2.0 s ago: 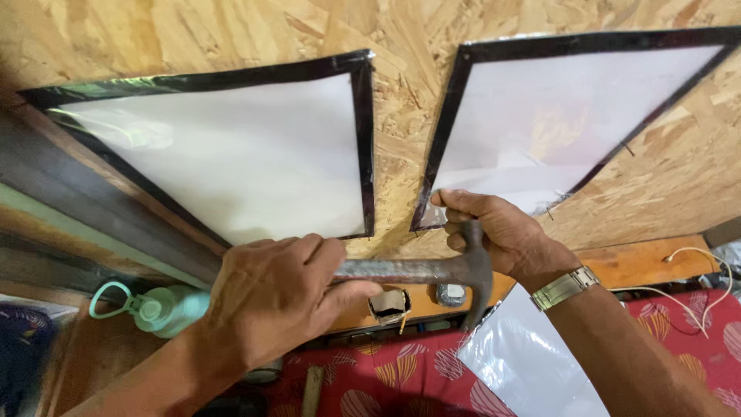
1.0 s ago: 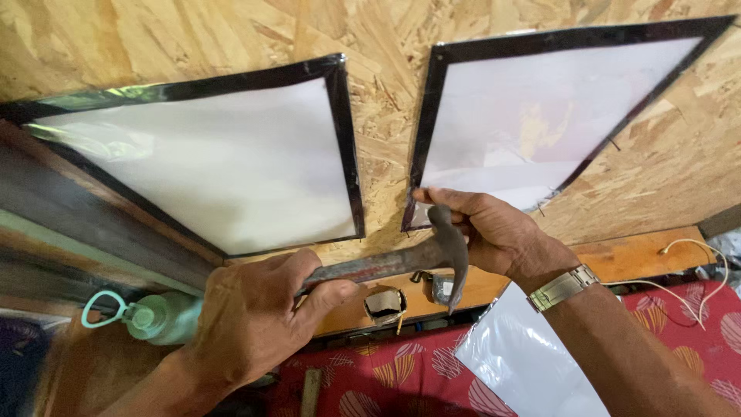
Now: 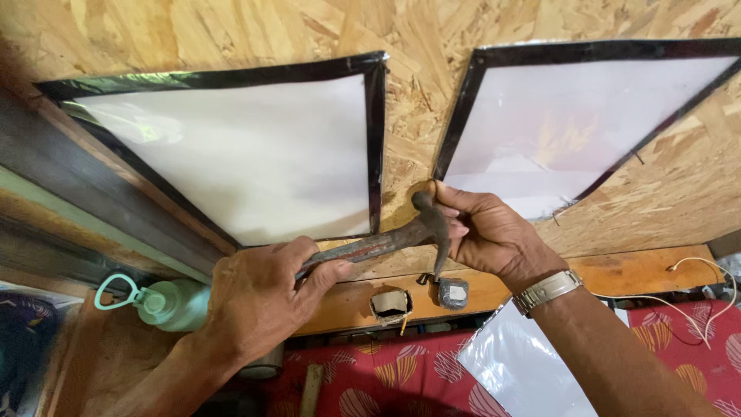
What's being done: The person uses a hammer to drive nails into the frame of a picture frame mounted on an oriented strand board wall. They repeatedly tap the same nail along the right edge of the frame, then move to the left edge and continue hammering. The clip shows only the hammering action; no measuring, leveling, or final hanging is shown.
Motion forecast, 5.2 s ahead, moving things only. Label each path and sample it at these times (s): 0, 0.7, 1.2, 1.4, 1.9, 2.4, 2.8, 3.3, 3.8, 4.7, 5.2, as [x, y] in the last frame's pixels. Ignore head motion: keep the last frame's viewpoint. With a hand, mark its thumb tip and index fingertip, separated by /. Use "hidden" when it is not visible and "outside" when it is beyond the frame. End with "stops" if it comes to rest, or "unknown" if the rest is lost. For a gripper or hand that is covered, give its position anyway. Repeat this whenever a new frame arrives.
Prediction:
claw hammer: [382, 243] [392, 229] [399, 236] [411, 250] [390, 235] [404, 246] [397, 241] [399, 235] [393, 236] [382, 262] [391, 258]
left hand: [345, 271]/[311, 274] [357, 246]/[315, 243] [362, 256]/[318, 247] [363, 265]/[323, 255] [355, 253]/[306, 249] [368, 271]/[323, 261] [357, 261]/[314, 251] [365, 257]/[319, 254] [354, 258]/[316, 255] [346, 287]/[309, 296] [361, 282]/[330, 281]
right hand: [440, 183]/[430, 191] [441, 174]/[439, 184] [444, 177]/[437, 189] [442, 181]/[439, 188] [441, 195]/[439, 205] [452, 208]/[444, 216] [449, 211]/[447, 221] [449, 224]/[451, 231] [455, 232]/[455, 240] [443, 177]/[433, 185] [443, 182]/[432, 190]

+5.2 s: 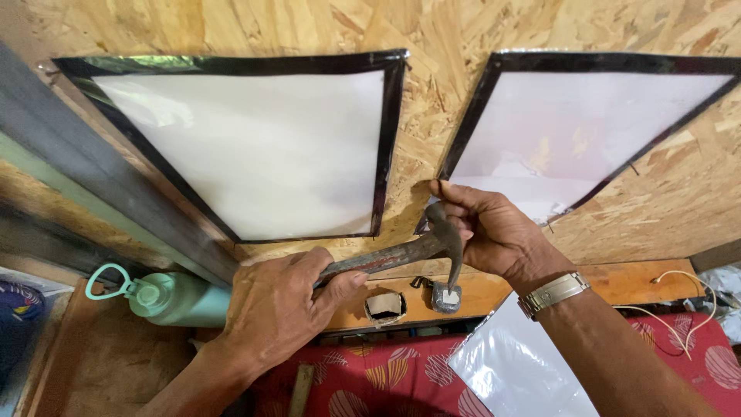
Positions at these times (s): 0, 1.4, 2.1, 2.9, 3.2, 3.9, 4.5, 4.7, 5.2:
claw hammer: [391, 256] [414, 316] [449, 325] [435, 284] [404, 274] [333, 261] [326, 264] stops
small metal nail: hidden [486, 289] [504, 314] [469, 294] [431, 276] [374, 206] [365, 201] [367, 200] [373, 189]
left hand: [362, 279]/[329, 277] [395, 330]/[361, 342] [433, 338]/[402, 338] [416, 307]/[398, 329] [391, 310]/[375, 342] [325, 303]/[336, 348] [315, 304]/[322, 342] [311, 307]/[317, 345] [309, 309]/[304, 356]
right hand: [445, 182]/[434, 190] [497, 272]/[491, 279] [525, 303]/[510, 308] [478, 295]/[464, 289] [440, 271]/[432, 271] [385, 199]/[377, 205] [374, 198]/[367, 204] [373, 195]/[368, 203] [384, 185]/[373, 192]

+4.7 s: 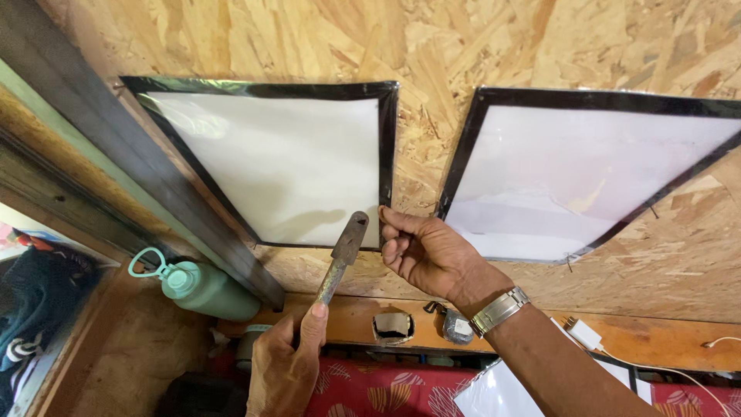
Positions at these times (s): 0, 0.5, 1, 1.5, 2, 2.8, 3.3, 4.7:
claw hammer: [336, 270] [336, 271] [348, 272] [350, 260] [354, 260] [357, 271] [340, 236] [341, 248]
small metal nail: [382, 214] [389, 204] [392, 205] [395, 201] [396, 203] [398, 201] hidden hidden
left hand: [318, 305]/[319, 343] [316, 306]/[305, 351] [321, 297]/[293, 333] [322, 281]/[285, 280] [316, 283]/[275, 268] [313, 275]/[279, 253] [300, 253]/[262, 250] [301, 260]/[266, 246]
right hand: [388, 210]/[383, 217] [399, 202]/[388, 207] [403, 200]/[397, 209] [404, 196]/[416, 215] [405, 199]/[406, 210] [408, 197]/[404, 205] [405, 194]/[401, 204] [440, 300]/[428, 302]

